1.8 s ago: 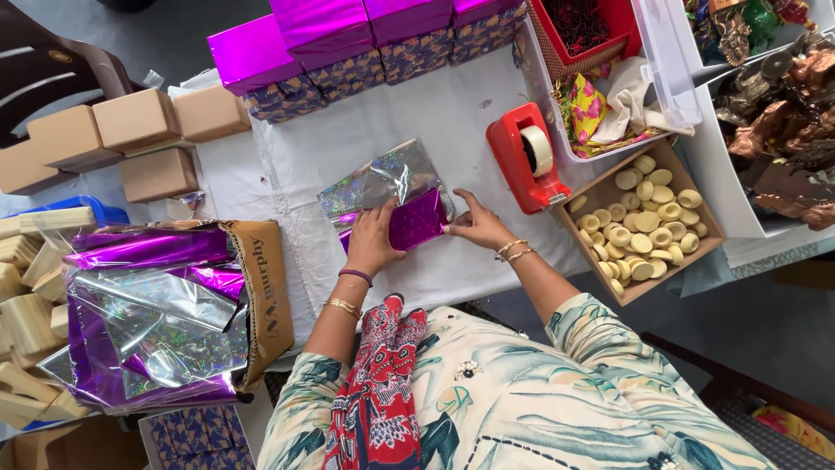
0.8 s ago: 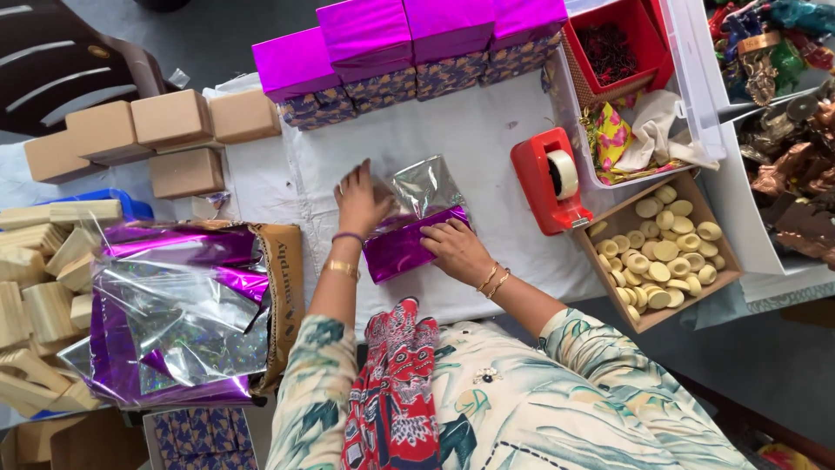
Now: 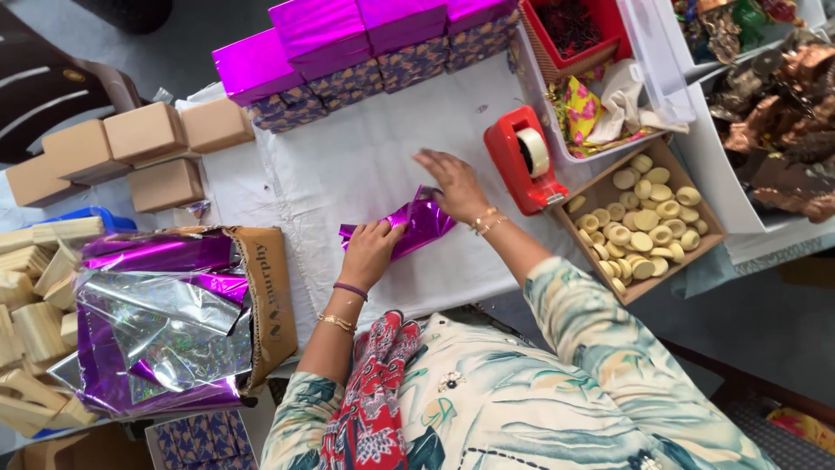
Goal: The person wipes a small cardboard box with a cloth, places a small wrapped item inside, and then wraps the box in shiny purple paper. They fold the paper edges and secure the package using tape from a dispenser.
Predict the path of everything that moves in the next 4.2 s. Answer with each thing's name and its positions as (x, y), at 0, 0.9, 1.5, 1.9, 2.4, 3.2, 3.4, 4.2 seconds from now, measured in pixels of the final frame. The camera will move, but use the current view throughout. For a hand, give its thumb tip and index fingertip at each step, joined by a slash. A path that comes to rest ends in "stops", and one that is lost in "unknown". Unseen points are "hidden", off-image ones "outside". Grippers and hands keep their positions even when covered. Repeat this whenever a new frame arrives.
small box in shiny purple wrapping paper: (407, 223) (390, 229) (392, 234) (390, 234) (395, 228) (390, 219) stops
left hand: (390, 240)/(403, 224) (399, 258)/(399, 243) (331, 222)/(327, 206) (341, 232)/(343, 225) (404, 262)/(397, 227) (390, 243)/(392, 231) (392, 245)/(394, 225) (387, 244)/(389, 232)
right hand: (431, 193)/(416, 154) (423, 234)/(400, 230) (420, 238)/(414, 239) (419, 239)/(412, 241) (419, 240)/(410, 239) (421, 235)/(413, 230) stops

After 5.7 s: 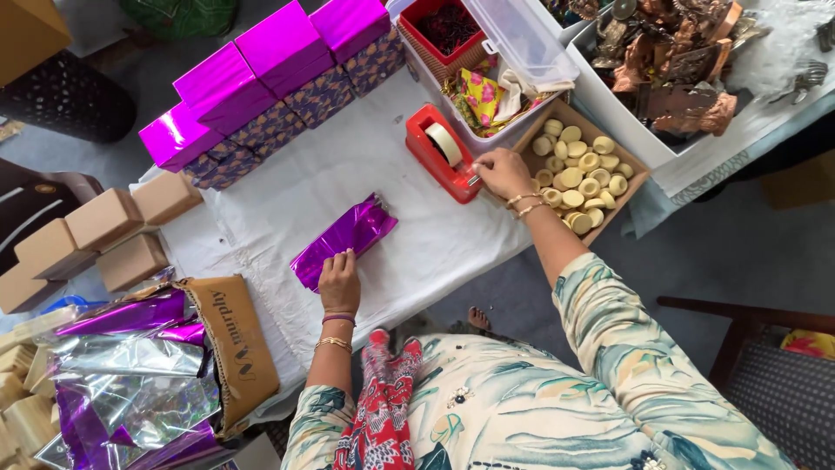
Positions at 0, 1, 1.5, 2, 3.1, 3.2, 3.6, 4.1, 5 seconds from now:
small box in shiny purple wrapping paper: (344, 240) (345, 240) (345, 240) (349, 233) (356, 228) stops
left hand: (349, 263)/(350, 249) (349, 260)/(349, 248) (354, 268)/(351, 246) (366, 276)/(360, 245) (364, 283)/(363, 266) (366, 283)/(364, 266) (366, 285)/(364, 269) (365, 283)/(363, 269) (366, 266)/(369, 240)
right hand: (474, 165)/(476, 163) (477, 178)/(490, 160) (478, 178)/(482, 158) (364, 259)/(367, 255) (372, 250)/(390, 205) (370, 250)/(384, 209) (361, 240)/(376, 219) (370, 242)/(384, 227) (378, 246)/(388, 248)

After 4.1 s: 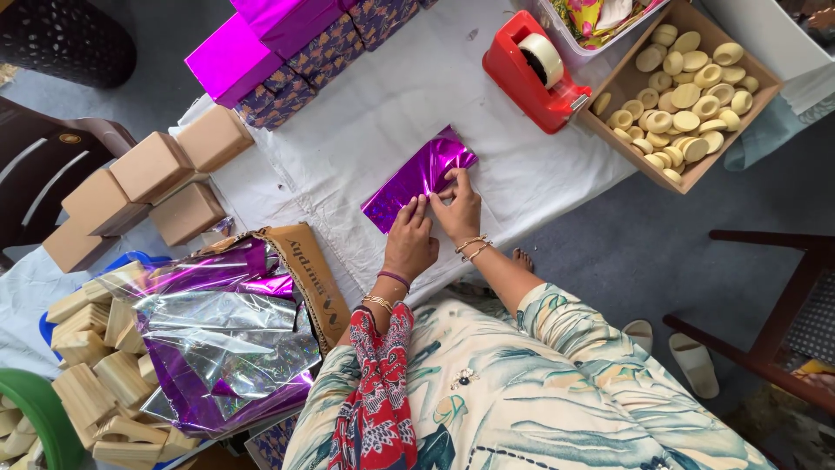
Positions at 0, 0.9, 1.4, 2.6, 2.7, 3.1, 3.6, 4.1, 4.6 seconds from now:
small box in shiny purple wrapping paper: (417, 178) (421, 180) (421, 179) (440, 176) (440, 175) (430, 175) (422, 170) (424, 164) (425, 162)
left hand: (428, 236)/(425, 222) (429, 219)/(431, 190) (425, 223)/(433, 192) (445, 185)/(420, 145) (441, 192)/(422, 149) (425, 191)/(417, 151) (418, 163)/(416, 154) (416, 156)/(415, 148) (409, 159)/(388, 132)
right hand: (432, 192)/(447, 175) (438, 195)/(448, 197) (454, 194)/(460, 185) (452, 188)/(479, 154) (454, 183)/(479, 142) (439, 193)/(441, 159) (433, 185)/(432, 156) (436, 147)/(435, 144) (428, 161)/(444, 150)

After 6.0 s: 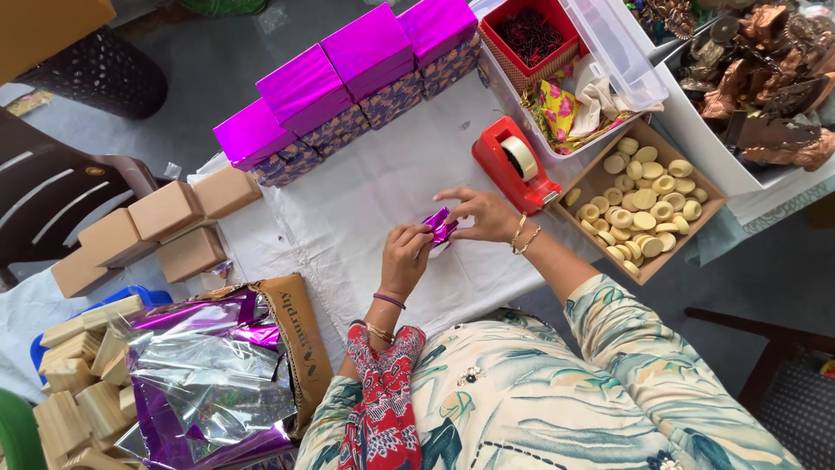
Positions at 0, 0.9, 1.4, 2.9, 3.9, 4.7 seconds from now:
left hand: (430, 242)/(430, 236) (423, 253)/(424, 247) (438, 239)/(425, 215) stops
right hand: (452, 236)/(448, 224) (448, 240)/(440, 237) (446, 241)/(446, 236) (553, 190)/(571, 176) (445, 229)/(464, 222) (441, 227)/(465, 216)

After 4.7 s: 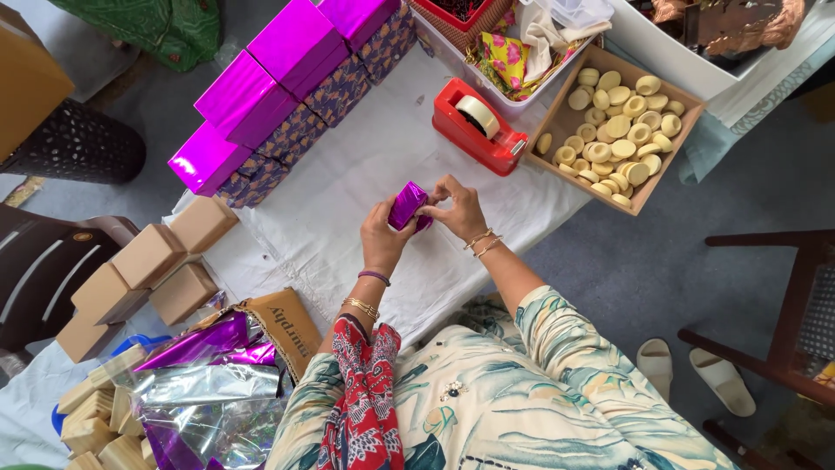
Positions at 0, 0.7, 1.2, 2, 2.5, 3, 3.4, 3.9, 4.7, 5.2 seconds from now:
small box in shiny purple wrapping paper: (410, 206) (407, 209) (399, 211) (412, 210) (413, 209) (418, 212) (420, 212) (429, 203) (425, 203) (423, 202)
left hand: (414, 218)/(398, 194) (412, 218)/(394, 198) (390, 243)/(371, 223) (367, 215)/(338, 186) (421, 223)/(402, 199) (425, 225)/(403, 192) (425, 221)/(414, 199) (422, 201)/(422, 199) (417, 206)/(412, 187) (408, 207)/(393, 183)
right hand: (417, 209)/(438, 193) (416, 213)/(423, 161) (410, 241)/(413, 207) (435, 224)/(428, 193) (415, 213)/(419, 186) (448, 209)/(430, 203) (443, 193)/(440, 194) (428, 211)/(432, 188) (429, 209)/(444, 162) (418, 207)/(418, 193)

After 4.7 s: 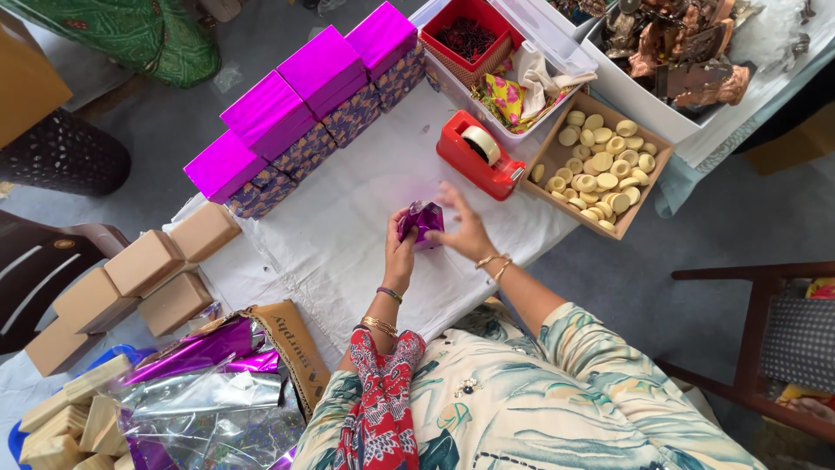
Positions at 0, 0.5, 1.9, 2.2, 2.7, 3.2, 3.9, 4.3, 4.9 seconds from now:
left hand: (414, 227)/(410, 209) (406, 227)/(392, 204) (423, 238)/(419, 229) (420, 237)/(425, 214) (429, 241)/(425, 220) (428, 253)/(436, 239) (410, 242)/(414, 232) (415, 228)/(397, 210) (424, 243)/(410, 222)
right hand: (428, 229)/(444, 186) (415, 227)/(416, 214) (437, 240)/(441, 233) (441, 246)/(438, 233) (449, 246)/(433, 240) (442, 234)/(429, 227) (433, 230)/(423, 228) (430, 233)/(427, 234) (529, 164)/(530, 156)

